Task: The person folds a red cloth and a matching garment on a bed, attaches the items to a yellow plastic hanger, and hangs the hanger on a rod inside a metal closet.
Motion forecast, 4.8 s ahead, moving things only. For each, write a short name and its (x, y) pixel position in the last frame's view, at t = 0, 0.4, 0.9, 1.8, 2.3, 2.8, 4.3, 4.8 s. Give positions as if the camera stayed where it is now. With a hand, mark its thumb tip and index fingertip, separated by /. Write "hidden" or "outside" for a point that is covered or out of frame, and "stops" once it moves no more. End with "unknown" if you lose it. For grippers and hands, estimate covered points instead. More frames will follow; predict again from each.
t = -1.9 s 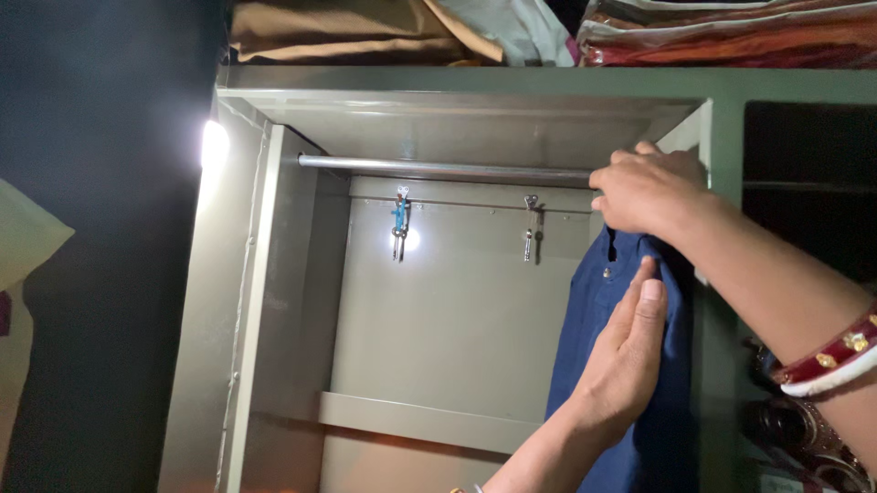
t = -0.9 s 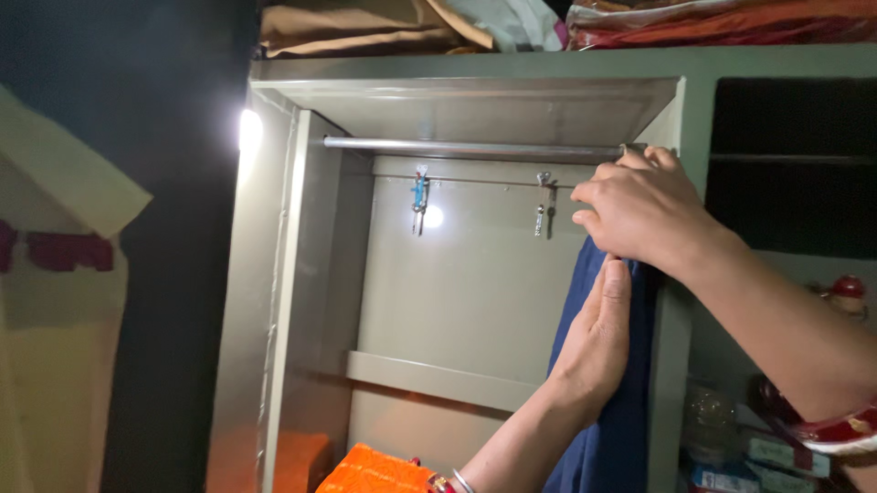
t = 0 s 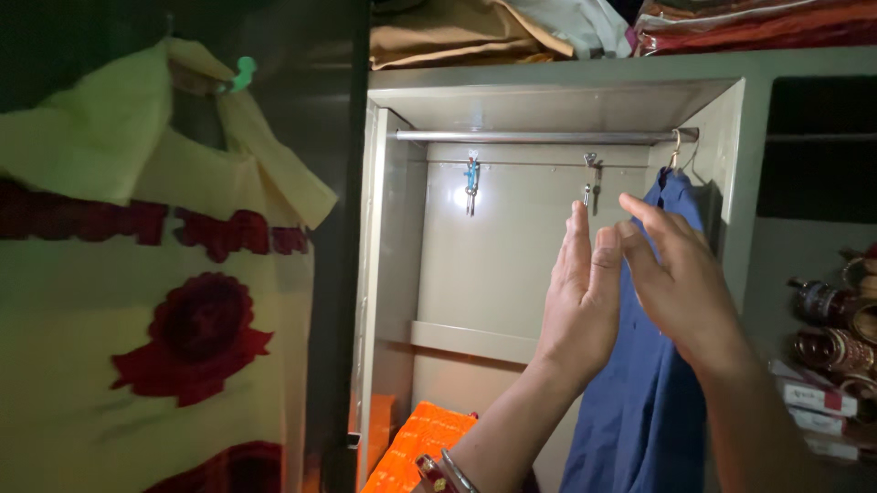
left hand: (610, 236)/(572, 204) (572, 268)/(547, 222) (551, 307)/(528, 263) (478, 415)/(470, 366) (231, 446)/(262, 354) unknown
right hand: (627, 226)/(628, 196) (600, 252)/(596, 221) (621, 292)/(609, 269) (535, 393)/(497, 365) (342, 418)/(322, 357) unknown

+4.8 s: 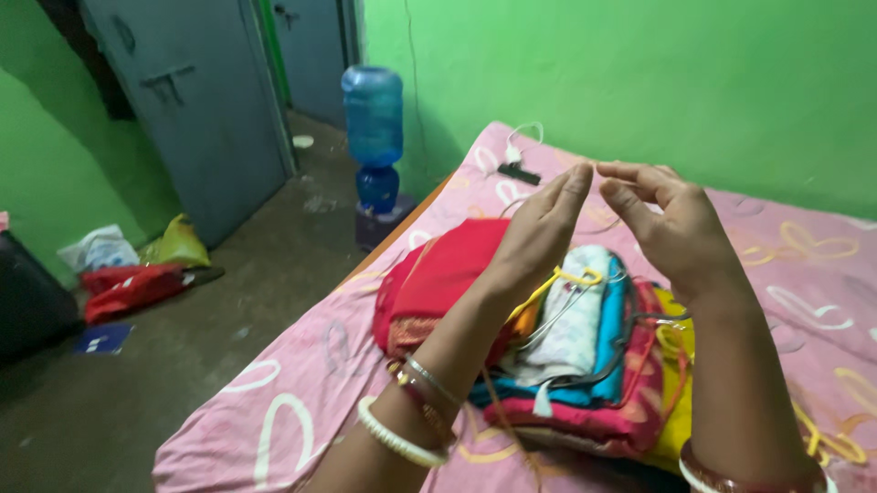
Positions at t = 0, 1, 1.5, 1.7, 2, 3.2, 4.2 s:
yellow plastic hanger: (540, 290) (536, 258) (489, 181) (479, 166) (520, 145) (516, 247) (335, 374)
red cloth with gold border: (438, 285) (435, 281) (427, 272) (426, 269) (460, 273) (464, 377) (350, 433)
left hand: (582, 172)/(590, 166) (490, 253)/(498, 257) (454, 216)/(456, 210) (449, 207)/(445, 195) (447, 225)/(419, 224) (429, 310)/(425, 306) (349, 336)/(398, 345)
right hand: (606, 188)/(598, 170) (526, 270)/(524, 274) (504, 217)/(498, 219) (505, 210)/(501, 209) (554, 197)/(548, 193) (553, 306)/(546, 293) (388, 399)/(381, 383)

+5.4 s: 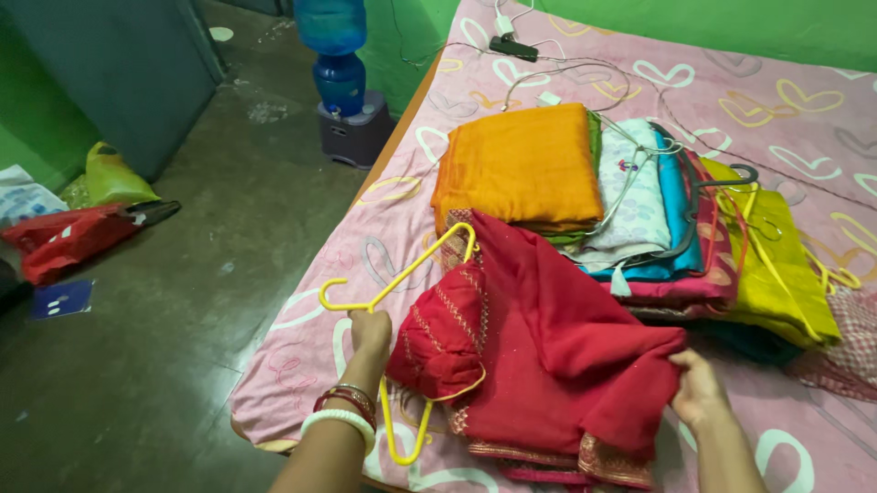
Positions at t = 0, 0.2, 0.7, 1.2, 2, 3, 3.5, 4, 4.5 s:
red cloth with gold border: (562, 349) (561, 353) (532, 349) (557, 336) (571, 370) (637, 298) (813, 220) outside (867, 292)
red blouse with gold stripes: (438, 336) (446, 333) (414, 332) (435, 318) (554, 407) stops
left hand: (385, 314)/(369, 308) (396, 312)/(340, 307) (453, 298)/(430, 276) (436, 286)/(422, 271) (589, 320)/(606, 294) (644, 169)/(648, 140) (739, 39)/outside (872, 75)/outside (826, 80)/(774, 58)
right hand: (671, 348)/(662, 337) (616, 361)/(647, 339) (554, 324)/(570, 301) (457, 330)/(459, 283) (612, 337)/(632, 292) (733, 256)/(755, 209) outside outside outside

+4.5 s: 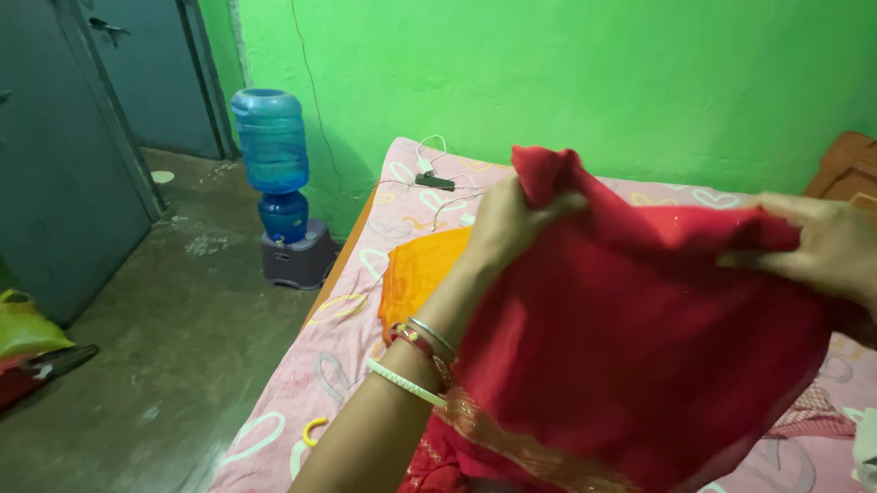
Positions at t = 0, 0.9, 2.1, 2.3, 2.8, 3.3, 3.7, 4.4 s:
red cloth with gold border: (644, 336) (404, 395) (359, 460) (361, 452) (359, 457) (364, 461) (361, 454) (373, 446)
left hand: (577, 205)/(552, 192) (358, 375)/(359, 359) outside/(460, 481) outside/(466, 476) outside/(482, 458) (479, 441)/(464, 439) (504, 468)/(460, 438) outside/(472, 476)
right hand: (729, 261)/(731, 215) (387, 272)/(361, 270) (491, 443)/(515, 433) (496, 429)/(500, 423) (504, 428)/(532, 408) (482, 446)/(487, 406) (471, 392)/(475, 379) (505, 449)/(518, 454)

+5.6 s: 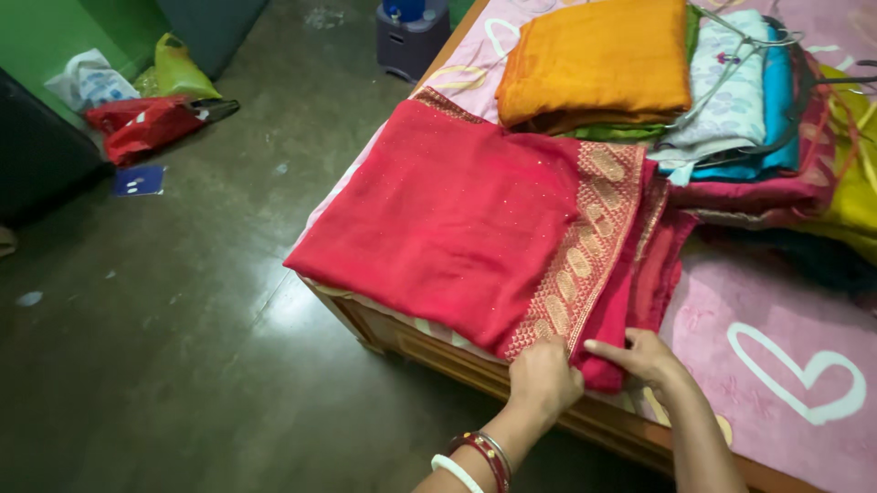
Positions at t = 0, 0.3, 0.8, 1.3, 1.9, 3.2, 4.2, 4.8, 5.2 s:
red cloth with gold border: (480, 240) (483, 243) (477, 234) (470, 245) (467, 248) (469, 218) (496, 208) (459, 208) (443, 191)
left hand: (574, 370)/(556, 352) (577, 376)/(563, 353) (606, 358)/(590, 356) (611, 361)/(586, 305) (614, 340)/(589, 303) (388, 187)/(350, 159) (403, 209)/(395, 168) (391, 180)/(371, 165) (405, 127)/(392, 147)
right hand: (588, 345)/(595, 346) (588, 355)/(586, 340) (599, 351)/(592, 339) (605, 304)/(625, 276) (605, 192)/(646, 174) (486, 207)/(508, 186) (432, 170)/(434, 153) (432, 137)/(441, 120) (418, 157)/(408, 151)

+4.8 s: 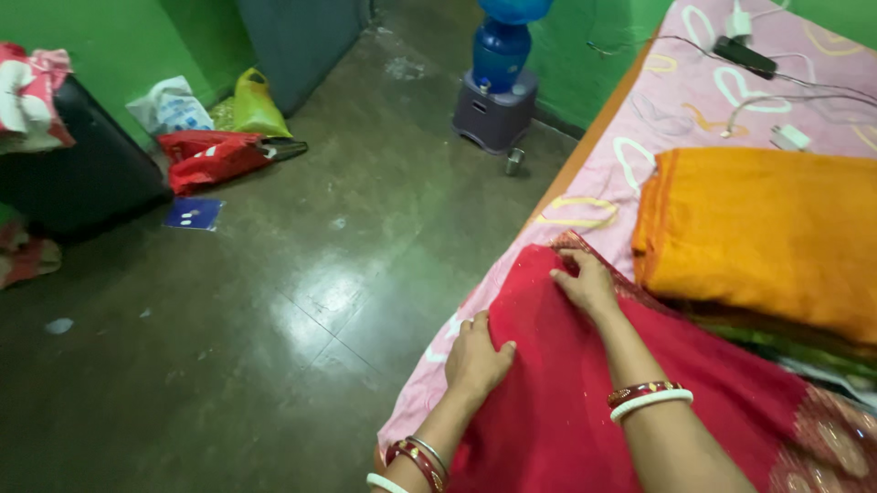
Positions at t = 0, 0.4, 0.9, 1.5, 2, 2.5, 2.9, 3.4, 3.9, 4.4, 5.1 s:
red cloth with gold border: (589, 390) (572, 365) (568, 363) (559, 357) stops
left hand: (512, 346)/(483, 314) (536, 278)/(510, 291) (540, 277)/(507, 288) (542, 282)/(503, 290) (502, 293)/(507, 285) (539, 239)/(527, 237) (544, 244)/(509, 250) (519, 266)/(519, 255) (516, 262)/(498, 252) (507, 262)/(500, 264) (541, 224)/(541, 245)
right hand: (551, 274)/(562, 254) (537, 304)/(522, 291) (543, 279)/(545, 264) (549, 271)/(542, 268) (539, 276)/(529, 269) (529, 299)/(515, 295) (557, 239)/(532, 260) (547, 271)/(531, 273) (555, 258)/(544, 260) (571, 269)/(555, 265) (550, 236)/(530, 245)

